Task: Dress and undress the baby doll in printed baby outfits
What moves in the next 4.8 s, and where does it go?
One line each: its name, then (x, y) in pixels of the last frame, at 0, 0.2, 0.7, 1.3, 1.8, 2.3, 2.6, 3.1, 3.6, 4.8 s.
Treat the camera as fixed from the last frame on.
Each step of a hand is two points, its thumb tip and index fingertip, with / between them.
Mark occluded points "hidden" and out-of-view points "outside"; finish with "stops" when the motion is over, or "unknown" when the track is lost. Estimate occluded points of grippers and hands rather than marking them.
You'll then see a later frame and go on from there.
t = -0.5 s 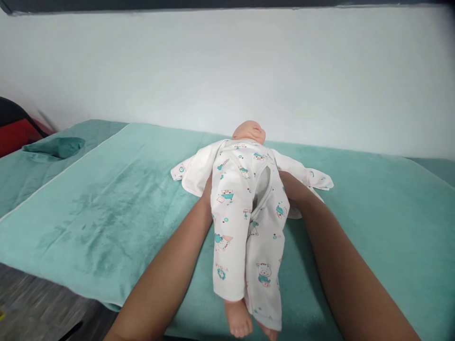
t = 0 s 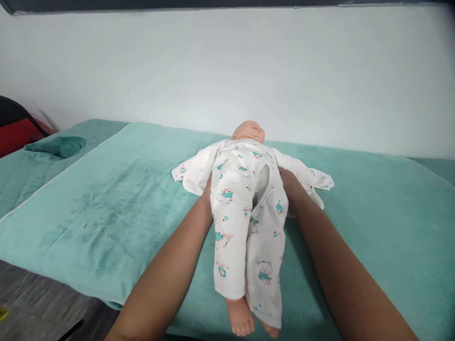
baby doll: (250, 180) (250, 180) (249, 181) (247, 186) (242, 204) stops
white printed baby pants: (249, 223) (250, 221) (251, 221) (246, 225) (221, 274) (195, 336) outside stops
white printed baby shirt: (212, 159) (212, 159) (212, 159) (212, 159) (212, 159) (212, 159) (212, 159) (216, 169) (215, 170) (214, 172)
right hand: (266, 178)/(261, 176) (268, 177)/(263, 175) (273, 172)/(268, 173) (281, 189)/(281, 179) (260, 321)/(247, 300) (238, 319)/(232, 317) (288, 290)/(276, 273) (277, 221)/(275, 223) (277, 234)/(275, 235) (264, 225)/(260, 222)

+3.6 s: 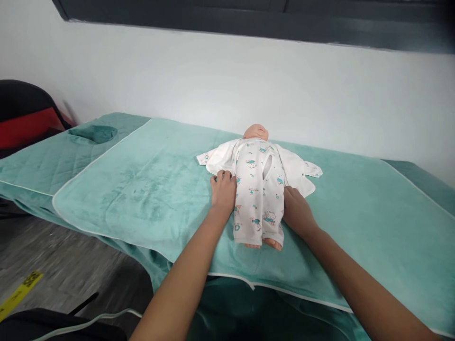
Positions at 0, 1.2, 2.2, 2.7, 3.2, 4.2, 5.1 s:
white printed baby shirt: (230, 156) (230, 157) (253, 155) (257, 158) (255, 163) (255, 167) (255, 169)
left hand: (232, 184)/(234, 182) (227, 191)/(230, 193) (225, 158)/(224, 161) (251, 184)/(261, 173) (249, 180)/(255, 177) (250, 185)/(256, 183) (249, 137)/(253, 141)
right hand: (278, 202)/(277, 202) (269, 193)/(266, 192) (297, 178)/(302, 176) (286, 159)/(283, 158) (262, 149)/(265, 148) (263, 144)/(262, 138) (265, 139)/(264, 141)

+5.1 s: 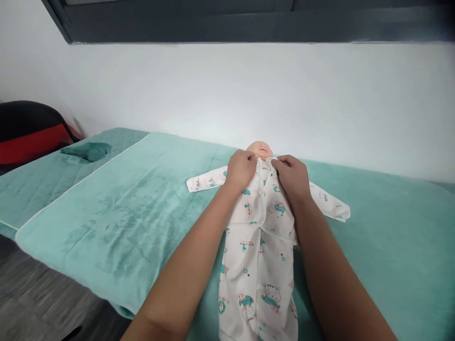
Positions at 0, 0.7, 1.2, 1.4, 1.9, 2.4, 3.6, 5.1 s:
left hand: (252, 161)/(258, 165) (261, 161)/(264, 162) (262, 160)/(262, 165) (264, 160)/(261, 163) (256, 162)/(255, 154) (255, 169)/(258, 169) (261, 175)/(261, 178) (261, 176)/(260, 177)
right hand: (273, 163)/(272, 165) (267, 165)/(267, 165) (266, 167)/(263, 166) (263, 169)/(261, 169) (262, 170)/(262, 166) (264, 171)/(273, 176) (267, 180)/(267, 179) (266, 182)/(265, 179)

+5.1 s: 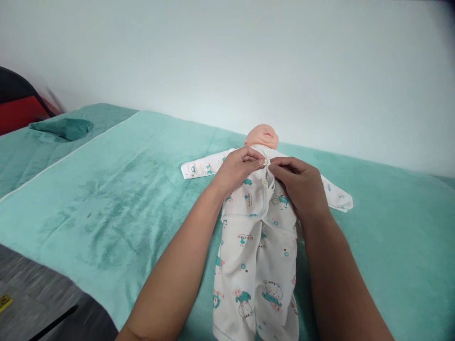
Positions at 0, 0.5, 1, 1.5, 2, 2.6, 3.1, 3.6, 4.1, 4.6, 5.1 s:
white printed baby shirt: (261, 188) (264, 187) (265, 187) (261, 188) (261, 187) (268, 188) (276, 188) stops
left hand: (266, 163)/(264, 163) (266, 164)/(263, 163) (262, 164)/(260, 159) (259, 167)/(259, 159) (262, 164)/(259, 157) (264, 166)/(262, 167) (268, 184)/(263, 188) (274, 180)/(269, 182) (275, 181)/(269, 180) (278, 180)/(268, 178) (272, 180)/(265, 173)
right hand: (271, 169)/(269, 167) (264, 172)/(261, 173) (263, 176)/(268, 165) (261, 176)/(267, 165) (264, 171)/(266, 165) (272, 171)/(273, 170) (273, 194)/(280, 201) (273, 175)/(277, 190) (270, 176)/(274, 188) (266, 187)/(269, 186) (263, 191)/(274, 187)

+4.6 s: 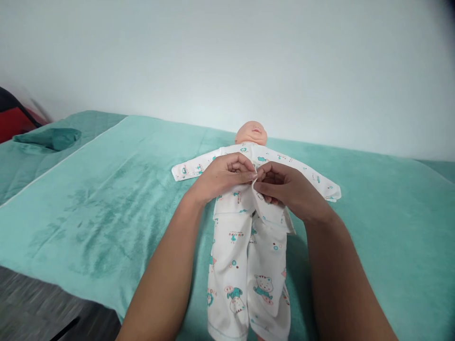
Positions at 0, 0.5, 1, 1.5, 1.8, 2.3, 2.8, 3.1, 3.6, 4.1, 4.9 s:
white printed baby pants: (249, 272) (249, 272) (249, 272) (249, 272) (249, 272) (249, 272) (252, 268) (253, 263) (261, 271) (253, 253) (247, 252)
left hand: (262, 176)/(254, 175) (256, 177)/(250, 170) (231, 162)/(235, 158) (189, 176)/(189, 162) (180, 172)/(182, 165) (168, 180)/(173, 168) (211, 297)/(225, 282) outside/(247, 321) (227, 329)/(237, 320) (224, 303)/(235, 289) (207, 313)/(209, 285)
right hand: (253, 184)/(256, 183) (250, 188)/(261, 184) (280, 158)/(282, 159) (309, 182)/(311, 175) (326, 188)/(327, 184) (333, 184)/(332, 179) (292, 292)/(290, 275) outside/(281, 335) outside outside (304, 237)/(310, 219)

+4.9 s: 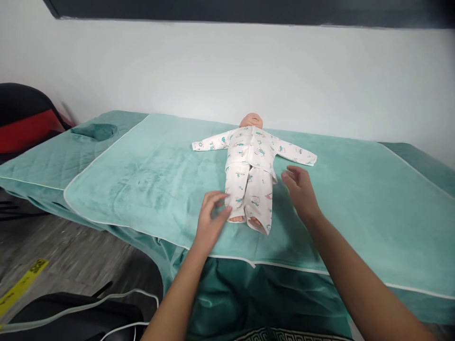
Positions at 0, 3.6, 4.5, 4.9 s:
left hand: (230, 205)/(229, 196) (222, 157)/(229, 153) (241, 129)/(249, 124) (241, 129)/(249, 123)

